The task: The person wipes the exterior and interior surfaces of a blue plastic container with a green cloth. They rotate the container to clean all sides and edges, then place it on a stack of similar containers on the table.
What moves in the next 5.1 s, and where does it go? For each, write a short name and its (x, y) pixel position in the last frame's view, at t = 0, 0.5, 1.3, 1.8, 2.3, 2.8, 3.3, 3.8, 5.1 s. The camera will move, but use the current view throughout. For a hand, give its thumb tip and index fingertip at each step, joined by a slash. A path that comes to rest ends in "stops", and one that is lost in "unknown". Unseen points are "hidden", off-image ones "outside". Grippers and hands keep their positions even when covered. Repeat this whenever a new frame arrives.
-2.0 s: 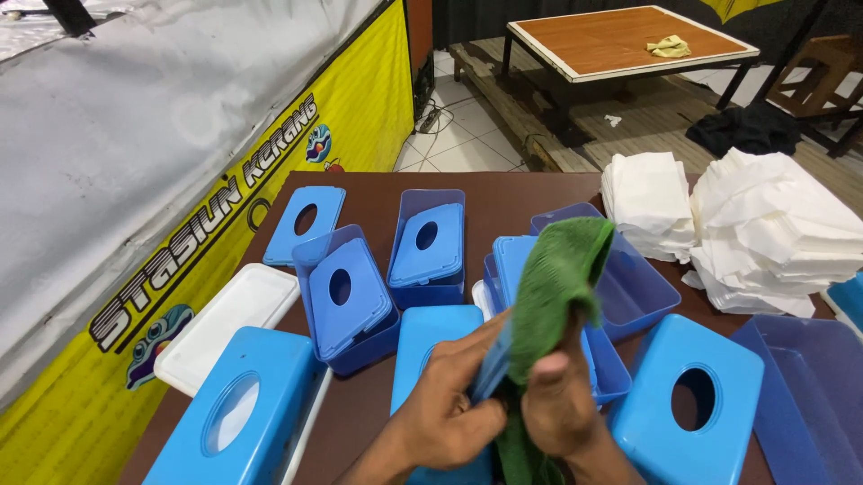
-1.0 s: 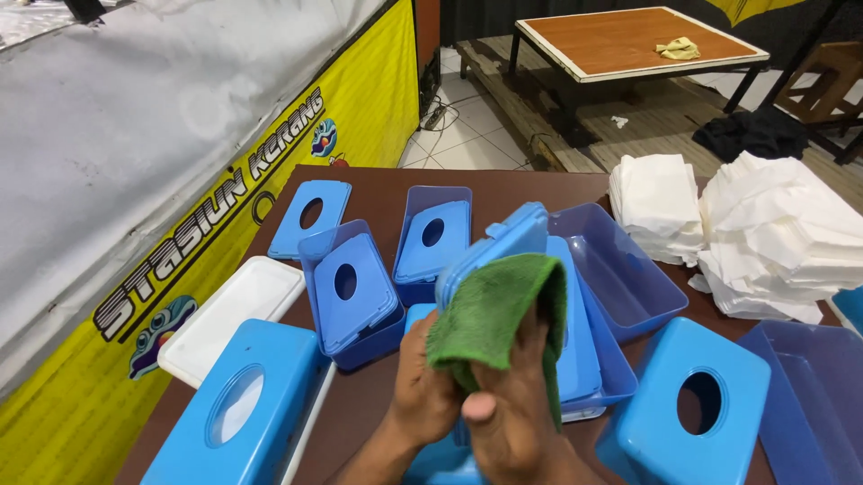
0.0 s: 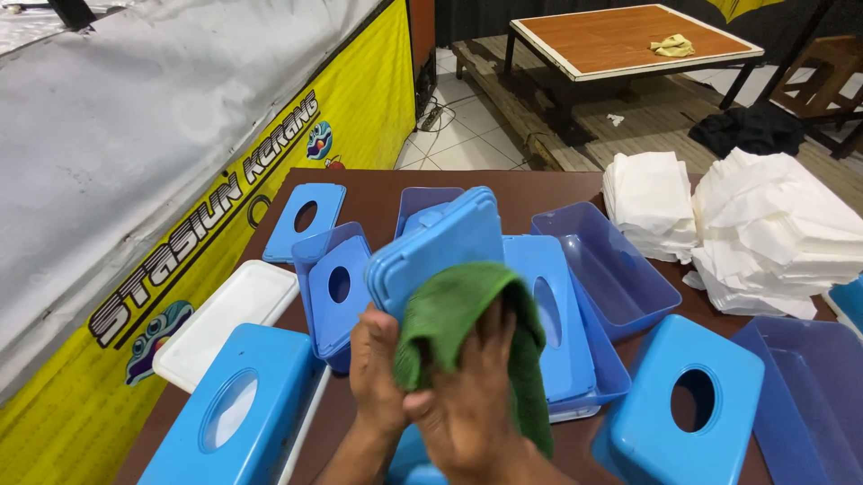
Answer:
blue tissue box lid: (438, 263) (466, 285) (432, 315) (397, 292) (465, 299) (496, 318) (373, 294) (394, 296) (469, 281)
green cloth: (469, 317) (511, 307) (493, 343) (466, 354) (514, 347) (541, 320) (467, 354) (479, 348) (543, 339)
left hand: (382, 327)/(405, 337) (438, 346)/(445, 378) (348, 334)/(380, 329) (331, 314)/(341, 242) (474, 346)/(453, 291) (492, 385)/(451, 388) (376, 362)/(318, 274) (420, 372)/(364, 300) (417, 300)/(417, 256)
right hand: (416, 399)/(420, 313) (470, 389)/(460, 312) (504, 289)/(474, 276) (474, 290)/(448, 291) (530, 291)/(533, 240) (561, 300)/(591, 238) (484, 300)/(477, 269) (496, 282)/(490, 251) (583, 240)/(574, 246)

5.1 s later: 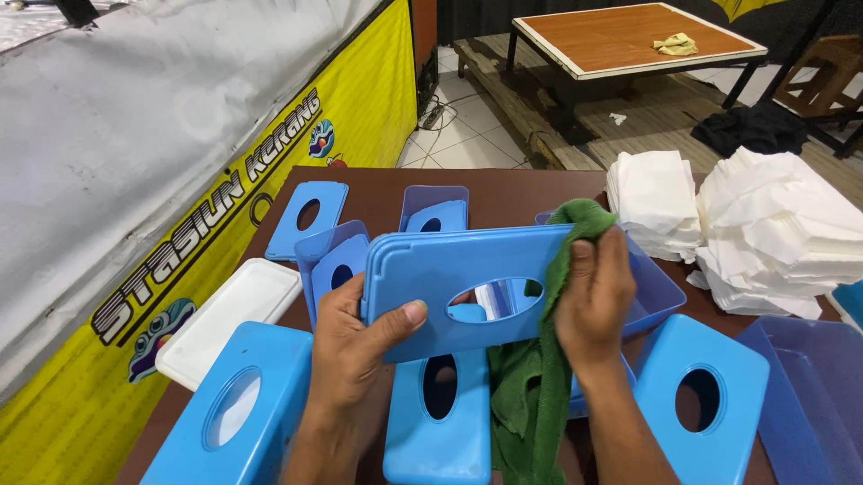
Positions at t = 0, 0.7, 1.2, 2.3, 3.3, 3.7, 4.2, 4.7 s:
blue tissue box lid: (472, 286) (475, 263) (491, 286) (488, 224) (500, 235) (525, 298) (482, 237) (483, 315)
green cloth: (546, 344) (536, 345) (556, 352) (483, 291) (505, 283) (567, 332) (499, 282) (536, 298)
left hand: (420, 305)/(419, 260) (414, 295)/(405, 245) (403, 286)/(418, 276) (376, 267)/(387, 278) (475, 343)/(480, 340) (495, 375)/(529, 350) (461, 342)/(479, 333) (469, 355)/(488, 332)
right hand: (587, 243)/(577, 249) (572, 251)/(600, 215) (638, 231)/(612, 244) (415, 360)/(414, 289) (502, 354)/(478, 309) (620, 241)/(600, 208) (505, 332)/(480, 299) (546, 290)/(528, 249)

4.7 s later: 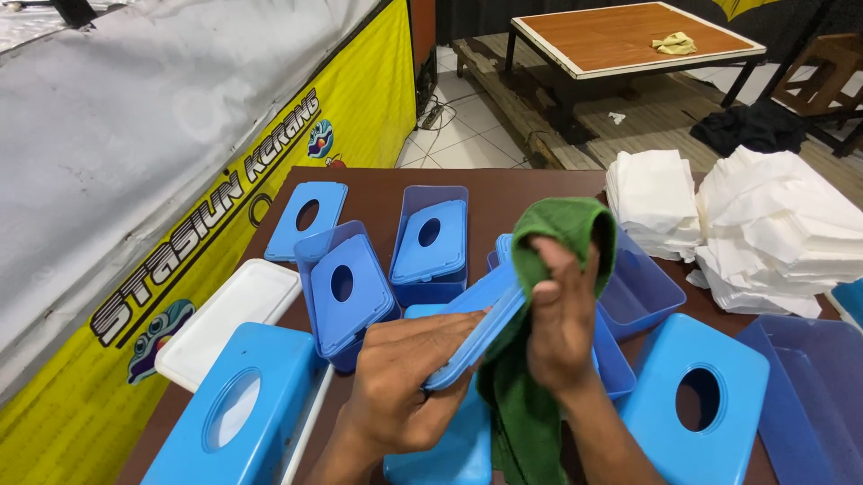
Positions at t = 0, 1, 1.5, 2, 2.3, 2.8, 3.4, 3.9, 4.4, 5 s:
blue tissue box lid: (488, 313) (497, 243) (523, 291) (541, 320) (492, 299) (453, 285) (415, 307) (407, 304) (434, 251) (397, 274)
green cloth: (539, 296) (533, 277) (549, 325) (553, 360) (545, 344) (547, 361) (532, 364) (525, 364) (515, 372) (450, 334)
left hand: (474, 353)/(492, 330) (489, 345)/(502, 305) (488, 377)/(521, 350) (495, 402)/(525, 381) (426, 333)/(420, 297) (377, 256)/(315, 204) (390, 290)/(335, 252) (377, 288)/(339, 262) (431, 285)/(409, 239) (384, 283)/(380, 265)
right hand: (550, 288)/(531, 248) (498, 353)/(508, 295) (566, 282)/(588, 237) (631, 248)/(622, 229) (641, 257)/(630, 235) (595, 280)/(590, 261) (546, 291)/(556, 279) (538, 299)/(550, 293) (514, 322)/(535, 288) (437, 366)/(449, 322)

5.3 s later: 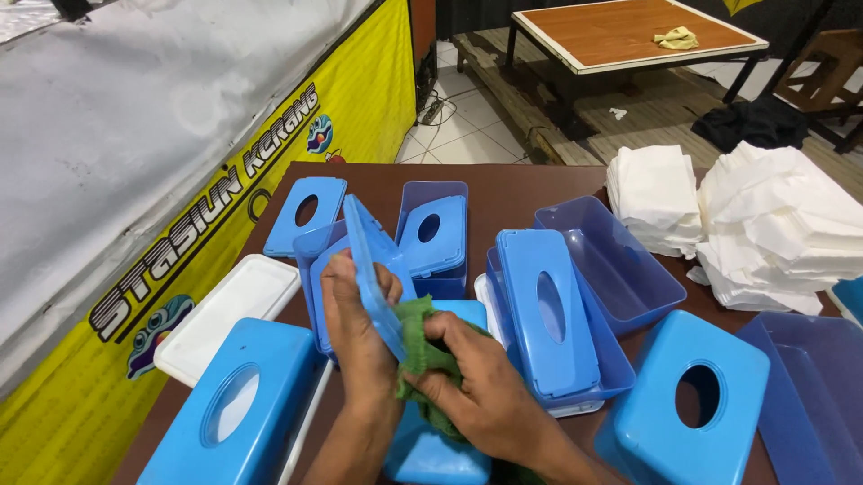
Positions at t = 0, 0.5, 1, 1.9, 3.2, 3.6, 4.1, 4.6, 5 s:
blue tissue box lid: (378, 276) (419, 271) (427, 264) (363, 266) (389, 269) (406, 256) (446, 252) (464, 237) (404, 247)
green cloth: (425, 350) (444, 382) (459, 352) (427, 378) (400, 352) (399, 358) (416, 352) (415, 337) (416, 345)
left hand: (339, 261)/(363, 262) (403, 277)/(410, 243) (414, 298)/(415, 232) (330, 273)/(332, 237) (322, 261)/(347, 280) (347, 258)/(374, 253) (363, 268)/(431, 236) (350, 287)/(431, 260) (281, 277)/(364, 239)
right hand: (410, 370)/(410, 349) (427, 363)/(434, 374) (456, 333)/(446, 331) (442, 366)/(432, 361) (419, 382)/(402, 357) (400, 385)/(384, 356) (419, 359)/(404, 335) (417, 363)/(403, 325) (413, 348)/(415, 333)

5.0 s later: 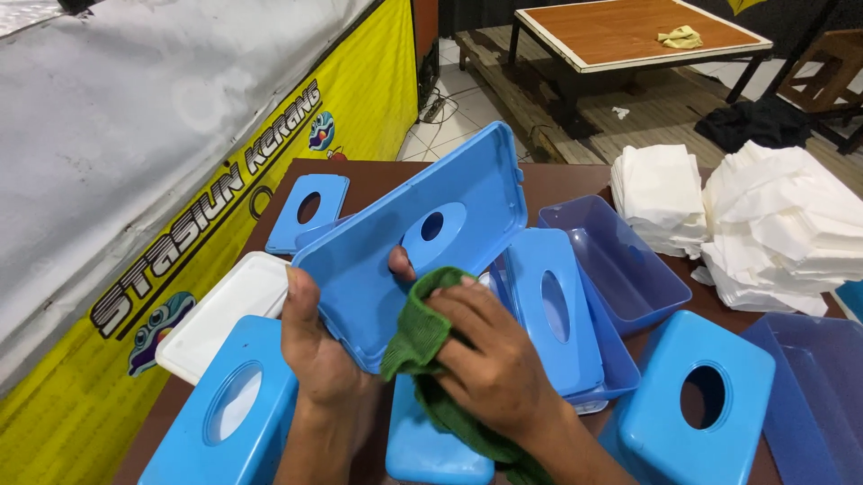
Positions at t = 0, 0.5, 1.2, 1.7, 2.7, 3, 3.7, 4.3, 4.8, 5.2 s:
blue tissue box lid: (415, 245) (425, 244) (424, 249) (449, 259) (452, 259) (451, 260) (416, 235) (421, 233) (418, 238) (393, 234)
green cloth: (425, 344) (425, 335) (463, 337) (469, 339) (471, 340) (478, 354) (420, 350) (418, 350) (445, 351) (419, 349)
left hand: (293, 275)/(374, 237) (324, 308)/(379, 241) (329, 320)/(376, 243) (390, 330)/(448, 288) (398, 333)/(449, 279) (385, 337)/(439, 278) (328, 335)/(396, 259) (336, 378)/(387, 253) (360, 346)/(396, 239) (344, 341)/(382, 262)
right hand: (421, 347)/(423, 331) (432, 355)/(424, 336) (466, 330)/(460, 275) (442, 339)/(467, 283) (440, 340)/(456, 293) (469, 307)/(478, 278) (434, 376)/(414, 358) (433, 369)/(423, 365) (449, 334)/(439, 328) (418, 361)/(421, 364)

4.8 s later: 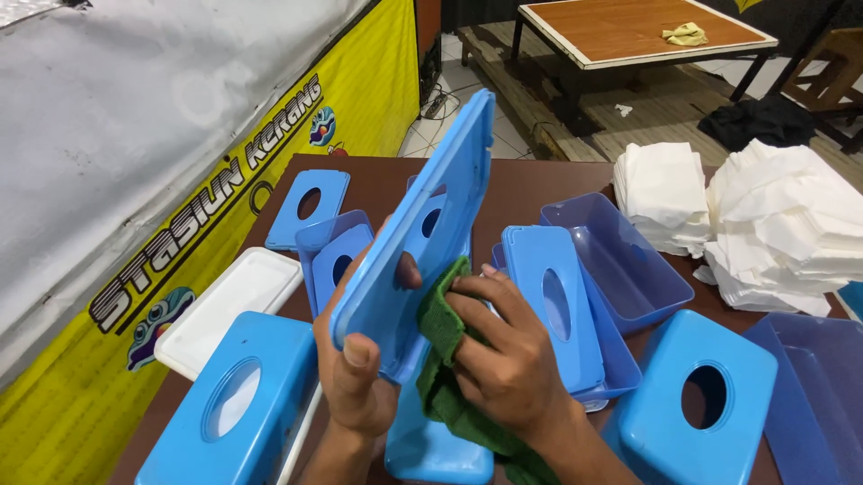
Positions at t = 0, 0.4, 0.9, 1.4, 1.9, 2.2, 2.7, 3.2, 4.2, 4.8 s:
blue tissue box lid: (418, 236) (393, 232) (391, 226) (424, 229) (400, 226) (418, 227) (416, 232) (432, 247) (409, 253) (405, 250)
green cloth: (445, 350) (419, 348) (415, 351) (446, 351) (423, 344) (432, 362) (419, 364) (467, 342) (473, 336) (454, 340)
left hand: (358, 346)/(396, 236) (342, 341)/(382, 260) (332, 355)/(373, 258) (340, 378)/(387, 239) (330, 377)/(387, 237) (306, 386)/(389, 236) (287, 342)/(393, 273) (316, 339)/(411, 243) (268, 301)/(366, 228) (240, 283)/(357, 246)
right hand: (449, 333)/(439, 327) (418, 360)/(420, 363) (436, 377)/(411, 363) (459, 322)/(446, 318) (427, 383)/(399, 370) (399, 403)/(403, 391) (420, 378)/(420, 375) (487, 306)/(483, 298) (488, 297)/(481, 281) (448, 337)/(452, 329)

